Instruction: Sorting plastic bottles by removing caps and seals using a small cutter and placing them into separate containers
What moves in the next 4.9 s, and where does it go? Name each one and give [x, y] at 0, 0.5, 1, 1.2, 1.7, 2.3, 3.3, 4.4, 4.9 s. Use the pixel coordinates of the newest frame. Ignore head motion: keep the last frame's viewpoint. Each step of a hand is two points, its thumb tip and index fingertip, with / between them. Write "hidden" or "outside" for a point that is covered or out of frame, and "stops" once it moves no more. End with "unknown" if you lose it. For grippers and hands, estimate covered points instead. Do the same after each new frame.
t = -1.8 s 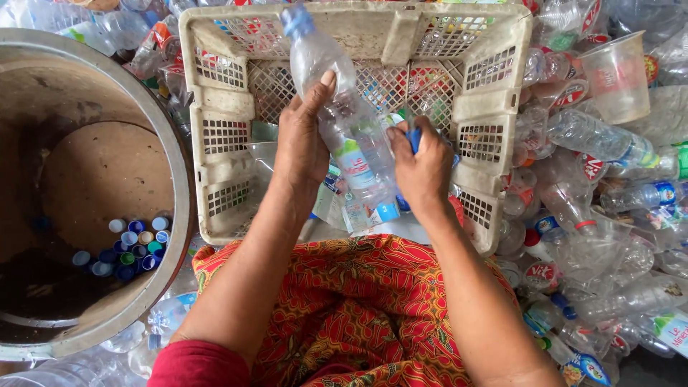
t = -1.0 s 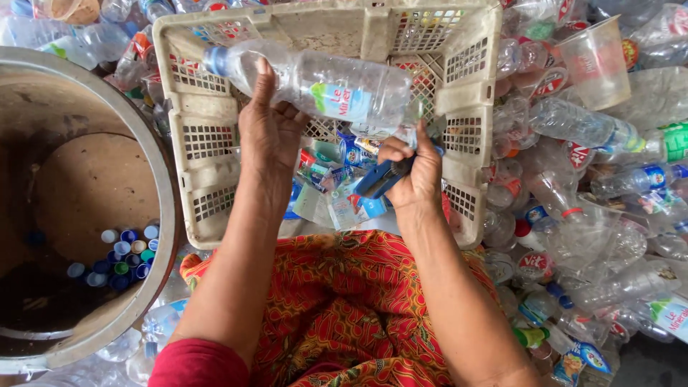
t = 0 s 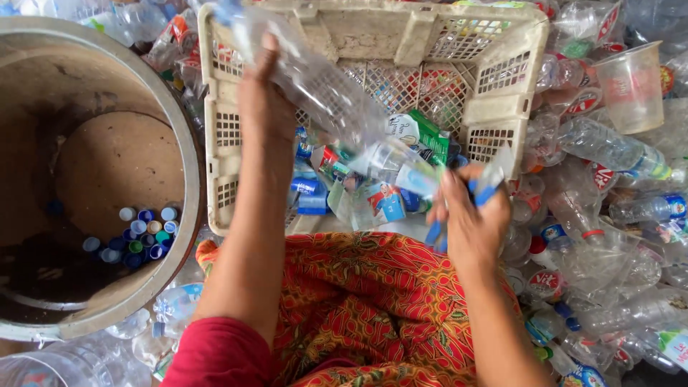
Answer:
blue utility cutter: [469, 202] [541, 205] outside hidden hidden hidden [631, 245] [389, 165] [401, 167]
tall clear Le Minerale bottle: [314, 84] [457, 105] outside outside hidden hidden hidden hidden hidden
small clear Le Minerale bottle: hidden hidden hidden hidden hidden hidden [538, 248] [356, 127] [336, 120]
green bottle with yellow label: hidden hidden [494, 315] [494, 315] [494, 315] [544, 297] outside stops
left hand: [267, 44]/[277, 46] [454, 100]/[446, 57] outside outside outside outside [537, 284]/[552, 212] [357, 101]/[347, 76] [328, 92]/[323, 78]
right hand: [443, 180]/[452, 178] [479, 212]/[549, 149] outside outside outside [538, 309]/[537, 313] [569, 236]/[580, 220] [387, 182]/[397, 177] [371, 174]/[377, 133]

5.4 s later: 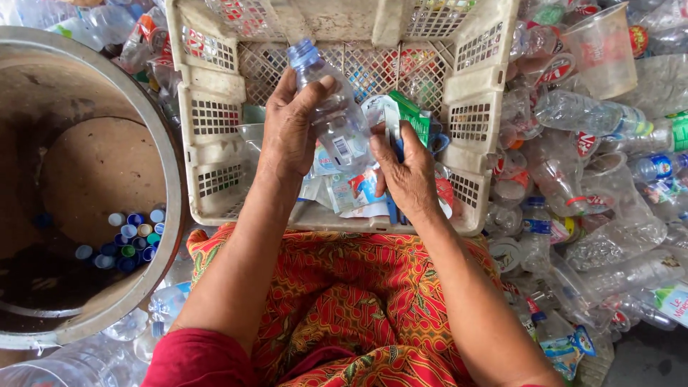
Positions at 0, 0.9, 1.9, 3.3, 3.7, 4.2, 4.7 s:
blue utility cutter: [396, 151] [438, 154] hidden hidden hidden hidden hidden
small clear Le Minerale bottle: [333, 113] [251, 84] [660, 382] hidden hidden hidden hidden
small Le Minerale label: [344, 142] [318, 149] stops
small clear bottle with red band: hidden hidden hidden [560, 270] [568, 316] [546, 295] [546, 295]
clear unlabelled bottle with blue neck ring: hidden hidden hidden [684, 295] [684, 295] [626, 271] [620, 298]
large clear plastic cup: hidden hidden hidden hidden hidden [543, 162] [613, 204]
left hand: [325, 86]/[321, 70] [236, 56]/[208, 37] [669, 386]/[675, 344] [534, 309]/[524, 298] [555, 305]/[546, 295] [548, 298]/[536, 291] [585, 264]/[563, 279]
right hand: [375, 141]/[375, 139] [420, 137]/[431, 124] outside/[669, 373] [557, 280]/[578, 293] [574, 320]/[582, 332] [622, 258]/[655, 279] [602, 303]/[629, 285]

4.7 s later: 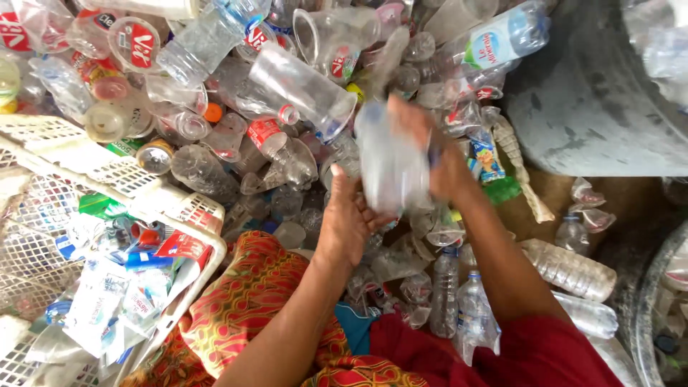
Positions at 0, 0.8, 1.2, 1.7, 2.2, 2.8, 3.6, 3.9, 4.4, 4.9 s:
blue utility cutter: hidden outside outside outside outside hidden hidden [362, 155] [355, 157] [349, 158]
green bottle with yellow label: [495, 193] [495, 193] [495, 193] [495, 193] [495, 193] [495, 193] [475, 217] hidden hidden hidden
clear unlabelled bottle with blue neck ring: [391, 159] outside outside [74, 376] outside outside hidden hidden hidden hidden
small clear Aqua bottle: [350, 148] [350, 148] [350, 148] [350, 148] [350, 148] [350, 148] [350, 148] [345, 157] [338, 168] [253, 220]
blue bottle cap: hidden hidden hidden hidden hidden [329, 176] [329, 176] [326, 155] [324, 135] [265, 186]
dark blue Aqua label: [338, 139] [338, 139] [338, 139] [338, 139] [338, 139] [338, 139] [338, 139] [338, 147] [338, 158] [252, 235]
left hand: [332, 172]/[369, 173] [48, 324]/outside outside [31, 347]/[40, 338] [18, 349]/outside [454, 299]/[460, 283] [342, 233]/[343, 224] [334, 231]/[332, 214] [335, 231]/[326, 213] [277, 249]/[237, 208]
right hand: [396, 168]/[393, 135] outside outside outside outside outside [459, 207]/[475, 221] [373, 96]/[368, 96] [341, 195]/[354, 168] [355, 109]/[340, 111]

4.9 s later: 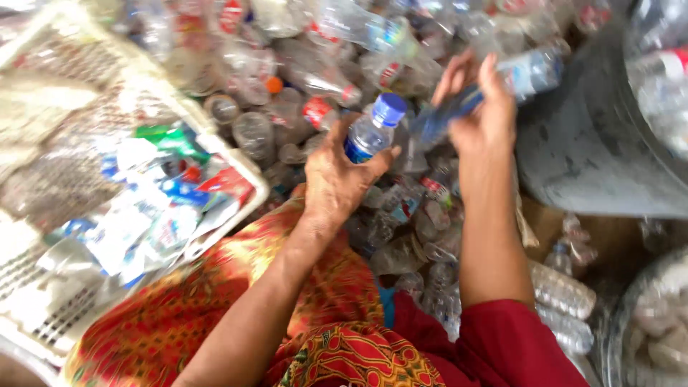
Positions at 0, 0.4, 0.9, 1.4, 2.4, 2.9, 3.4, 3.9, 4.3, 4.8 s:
blue utility cutter: [454, 108] [150, 115] [106, 164] outside [117, 215] [122, 221] [147, 166] [114, 211] [258, 154] [567, 385]
small clear Aqua bottle: [369, 134] [159, 179] [144, 254] [163, 243] [66, 234] [53, 247] [87, 243] [72, 225] [222, 175] outside
blue bottle cap: [389, 108] [165, 146] [140, 191] [9, 211] outside hidden hidden hidden hidden hidden
dark blue Aqua label: [360, 149] [154, 193] [142, 234] [153, 226] [63, 236] [21, 254] [103, 241] [118, 217] [130, 198] [130, 198]
left hand: [391, 157]/[360, 121] [186, 186]/[127, 163] [129, 232]/[123, 219] [123, 215]/[138, 200] outside/[33, 218] outside outside/[26, 216] outside/[32, 208] [178, 153]/[214, 153] [493, 316]/[494, 289]
right hand: [479, 63]/[459, 69] [115, 128]/[184, 138] [98, 192]/[107, 183] outside [118, 224]/[112, 214] [111, 233]/[109, 226] [135, 199]/[145, 194] [79, 236]/[81, 193] [256, 212]/[242, 168] outside/[545, 379]

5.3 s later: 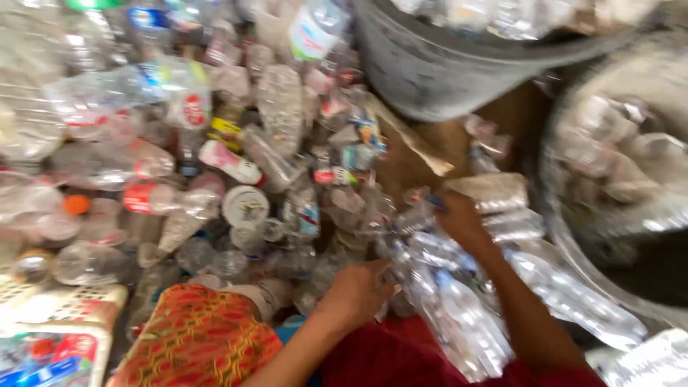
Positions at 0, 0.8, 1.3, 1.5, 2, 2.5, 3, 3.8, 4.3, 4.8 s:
blue utility cutter: [435, 201] [277, 232] outside outside outside outside outside outside outside outside
short clear bottle with purple-blue neck ring: [360, 156] [220, 257] outside outside outside outside outside outside outside outside
purple-blue bottle cap: hidden [152, 246] outside outside outside hidden hidden hidden hidden hidden
teal and white label: hidden [220, 281] outside outside outside outside outside outside outside outside
left hand: [391, 289]/[384, 271] [211, 262]/[177, 241] outside outside outside outside outside outside outside outside
right hand: [436, 211]/[441, 209] [242, 255]/[247, 237] outside outside outside outside outside outside outside outside

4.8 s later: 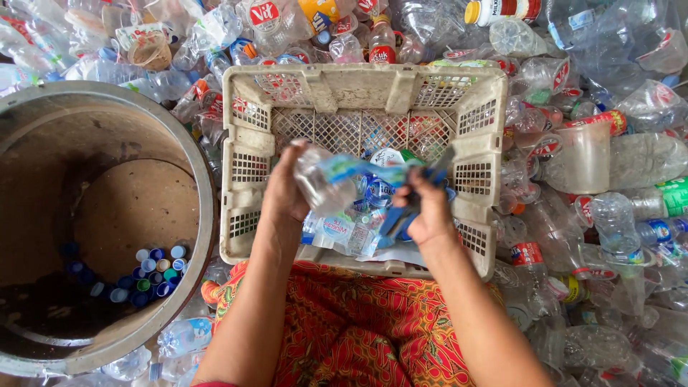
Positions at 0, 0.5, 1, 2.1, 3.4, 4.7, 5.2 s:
blue utility cutter: [414, 201] [394, 187] [375, 174] hidden outside [667, 322] [391, 193]
short clear bottle with purple-blue neck ring: [325, 181] [328, 171] [325, 161] hidden hidden hidden hidden
teal and white label: [363, 170] [386, 168] [318, 214] [318, 214] [318, 214] [318, 214] hidden
bottle with blue and orange wrapper: outside outside outside outside outside [471, 367] [327, 254]
left hand: [301, 137]/[315, 147] [313, 145]/[312, 148] [326, 151]/[307, 132] outside outside [537, 357]/[525, 313] [371, 260]/[352, 220]
right hand: [409, 169]/[415, 176] [394, 189]/[394, 175] [353, 186]/[365, 161] unknown

